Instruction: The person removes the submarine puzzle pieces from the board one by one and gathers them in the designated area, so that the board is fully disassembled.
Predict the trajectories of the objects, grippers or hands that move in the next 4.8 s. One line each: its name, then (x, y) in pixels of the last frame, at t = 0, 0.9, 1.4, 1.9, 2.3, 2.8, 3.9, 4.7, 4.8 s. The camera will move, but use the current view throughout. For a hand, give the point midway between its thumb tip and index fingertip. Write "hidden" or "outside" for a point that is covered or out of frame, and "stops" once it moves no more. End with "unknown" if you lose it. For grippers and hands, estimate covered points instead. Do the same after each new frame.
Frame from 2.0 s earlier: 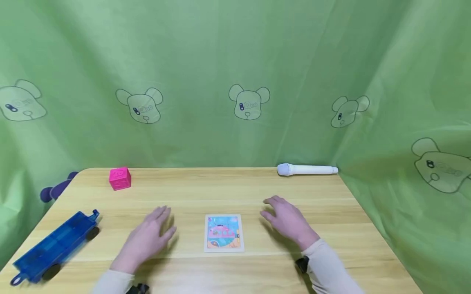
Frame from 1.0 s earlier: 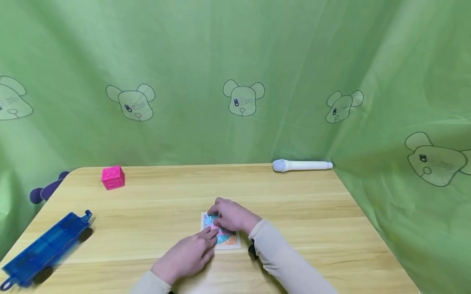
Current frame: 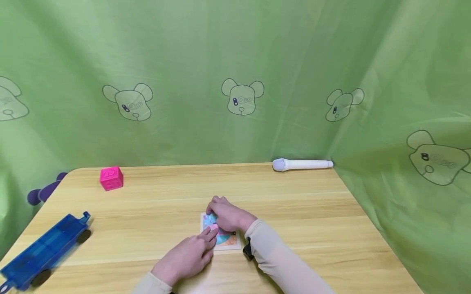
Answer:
blue and pink corner puzzle piece: (208, 220) (208, 220) (210, 219) (237, 202) (260, 194) stops
right hand: (225, 216) (220, 214) (221, 213) (248, 196) (270, 188) (271, 189) (232, 210) (226, 220) (226, 219)

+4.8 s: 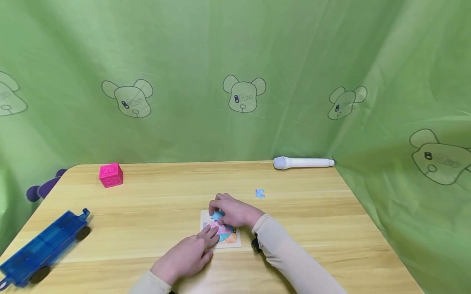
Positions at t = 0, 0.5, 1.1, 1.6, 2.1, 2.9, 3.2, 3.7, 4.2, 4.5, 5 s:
blue edge puzzle piece: (218, 216) (218, 215) (217, 214) (221, 212) (248, 196) (279, 194) stops
right hand: (226, 218) (227, 216) (228, 214) (232, 206) (260, 191) (290, 189) (290, 189) (288, 187) (268, 192) (247, 206) (236, 217)

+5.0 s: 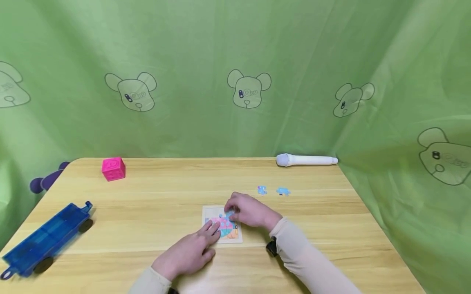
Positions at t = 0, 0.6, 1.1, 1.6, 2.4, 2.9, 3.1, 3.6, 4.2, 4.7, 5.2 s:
blue and white corner puzzle piece: (230, 213) (230, 213) (231, 210) (235, 211) (268, 199) (295, 195) (301, 193) stops
right hand: (239, 214) (239, 215) (240, 208) (245, 207) (277, 192) (306, 188) (311, 187) (312, 188) (300, 181) (250, 202) (232, 219)

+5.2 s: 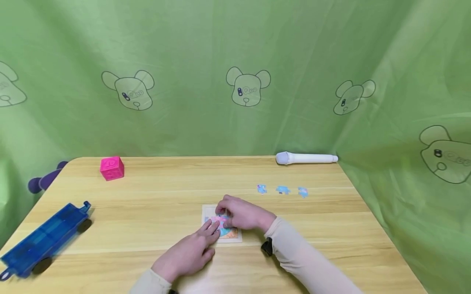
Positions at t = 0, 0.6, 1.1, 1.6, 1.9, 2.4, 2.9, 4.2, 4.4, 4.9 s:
pink edge puzzle piece: (210, 220) (210, 220) (212, 220) (211, 220) (212, 220) (213, 218) (232, 202) (263, 204) stops
right hand: (232, 218) (232, 221) (226, 219) (224, 216) (224, 215) (225, 213) (245, 199) (276, 199) (271, 199) (248, 208)

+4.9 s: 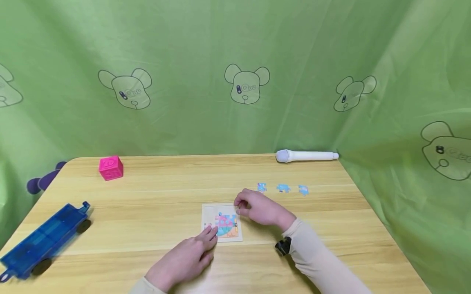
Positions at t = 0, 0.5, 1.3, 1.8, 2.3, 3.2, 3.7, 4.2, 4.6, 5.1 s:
pink four-tab puzzle piece: (222, 220) (222, 219) (221, 218) (221, 218) (222, 216) (248, 207) (279, 203) (286, 206) stops
right hand: (248, 207) (232, 217) (232, 217) (231, 213) (233, 211) (260, 202) (290, 197) (298, 200) (296, 198) (276, 200)

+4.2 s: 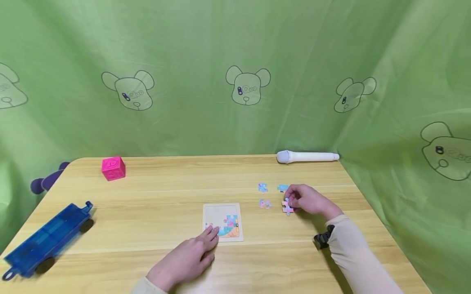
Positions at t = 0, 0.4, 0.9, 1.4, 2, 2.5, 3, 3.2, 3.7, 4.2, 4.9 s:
blue and pink edge puzzle piece: (231, 220) (231, 220) (231, 220) (231, 220) (232, 220) (230, 220) (231, 220) (231, 219) (233, 218) (256, 207) (299, 208)
right hand: (298, 201) (297, 199) (277, 200) (251, 212) (240, 219) (241, 221) (240, 220) (241, 217) (244, 212) (267, 202) (310, 202)

